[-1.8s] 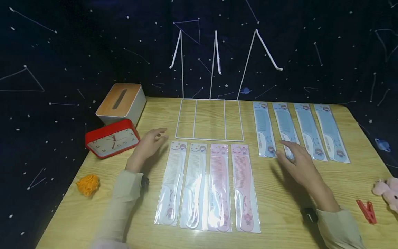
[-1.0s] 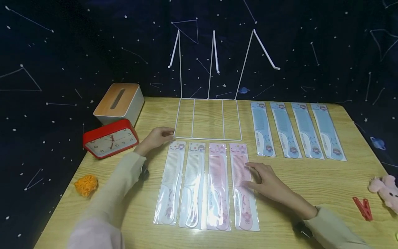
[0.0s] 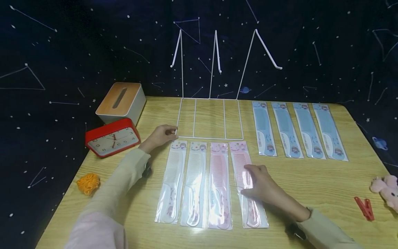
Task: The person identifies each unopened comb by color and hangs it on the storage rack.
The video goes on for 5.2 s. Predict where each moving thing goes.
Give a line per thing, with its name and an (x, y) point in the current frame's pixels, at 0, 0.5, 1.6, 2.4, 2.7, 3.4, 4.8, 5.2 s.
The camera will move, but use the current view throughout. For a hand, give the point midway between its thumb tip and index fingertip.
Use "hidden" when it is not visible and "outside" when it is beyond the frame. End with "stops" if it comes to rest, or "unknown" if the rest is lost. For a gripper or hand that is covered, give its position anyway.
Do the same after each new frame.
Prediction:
pink packaged comb: (247, 184) (251, 166) (198, 107) (189, 86) (187, 83) (185, 79) stops
right hand: (247, 179) (254, 161) (213, 108) (207, 92) (202, 93) (205, 95) (220, 170) (220, 175)

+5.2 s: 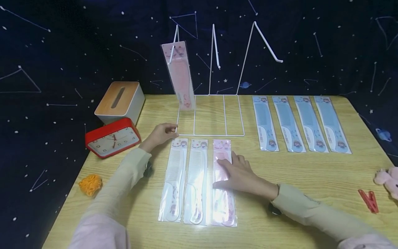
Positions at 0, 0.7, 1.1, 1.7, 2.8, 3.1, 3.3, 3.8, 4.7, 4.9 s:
pink packaged comb: (223, 182) (235, 178) (238, 167) (207, 116) (184, 92) (180, 86) (179, 82) (177, 79) stops
right hand: (220, 172) (234, 170) (239, 156) (217, 118) (193, 95) (190, 93) (190, 95) (196, 109) (197, 168) (197, 170)

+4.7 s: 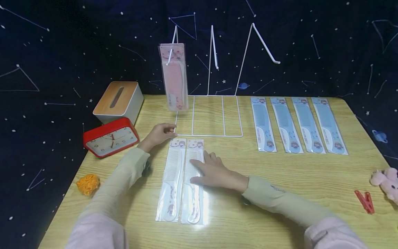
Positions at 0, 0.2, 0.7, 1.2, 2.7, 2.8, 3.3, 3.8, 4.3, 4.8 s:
white packaged comb: (193, 181) (196, 181) (216, 177) (224, 178) (219, 109) (218, 103) (211, 83) (212, 79) stops
right hand: (194, 169) (195, 170) (213, 171) (221, 170) (229, 109) (227, 105) (220, 92) (220, 100) (203, 136) (180, 161)

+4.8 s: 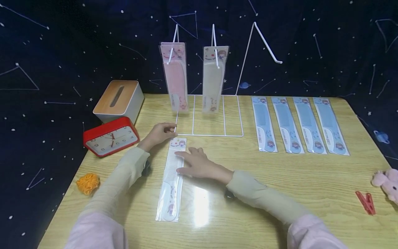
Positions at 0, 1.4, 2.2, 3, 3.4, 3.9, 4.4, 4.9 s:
white packaged comb: (172, 178) (204, 176) (215, 135) (220, 114) (216, 104) (213, 87) (214, 84) (214, 84)
right hand: (181, 161) (202, 169) (222, 131) (230, 113) (225, 103) (222, 94) (230, 100) (272, 114)

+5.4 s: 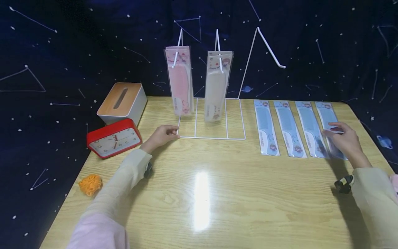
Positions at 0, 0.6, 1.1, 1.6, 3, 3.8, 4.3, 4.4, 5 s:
blue packaged comb: (331, 129) (333, 129) (337, 131) (344, 125) (289, 114) (266, 88) (262, 81) (261, 80) (256, 76)
right hand: (328, 125) (341, 138) (341, 139) (351, 134) (299, 140) (272, 107) (264, 102) (264, 102) (289, 112)

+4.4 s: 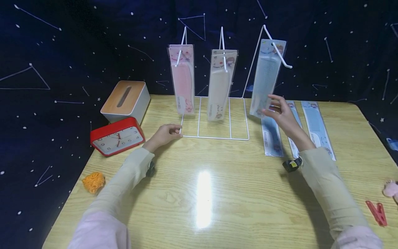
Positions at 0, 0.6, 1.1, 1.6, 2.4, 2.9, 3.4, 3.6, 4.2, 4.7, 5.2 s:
blue packaged comb: (267, 80) (257, 77) stops
blue packaged comb: (318, 129) (318, 129) (318, 129) (319, 130) (324, 130) (317, 123) (301, 114) (292, 115) (287, 113) (273, 93) (271, 85)
right hand: (269, 101) (295, 112) (322, 126) (322, 132) (332, 132) (327, 131) (312, 132) (303, 131) (297, 129) (279, 108) (273, 105)

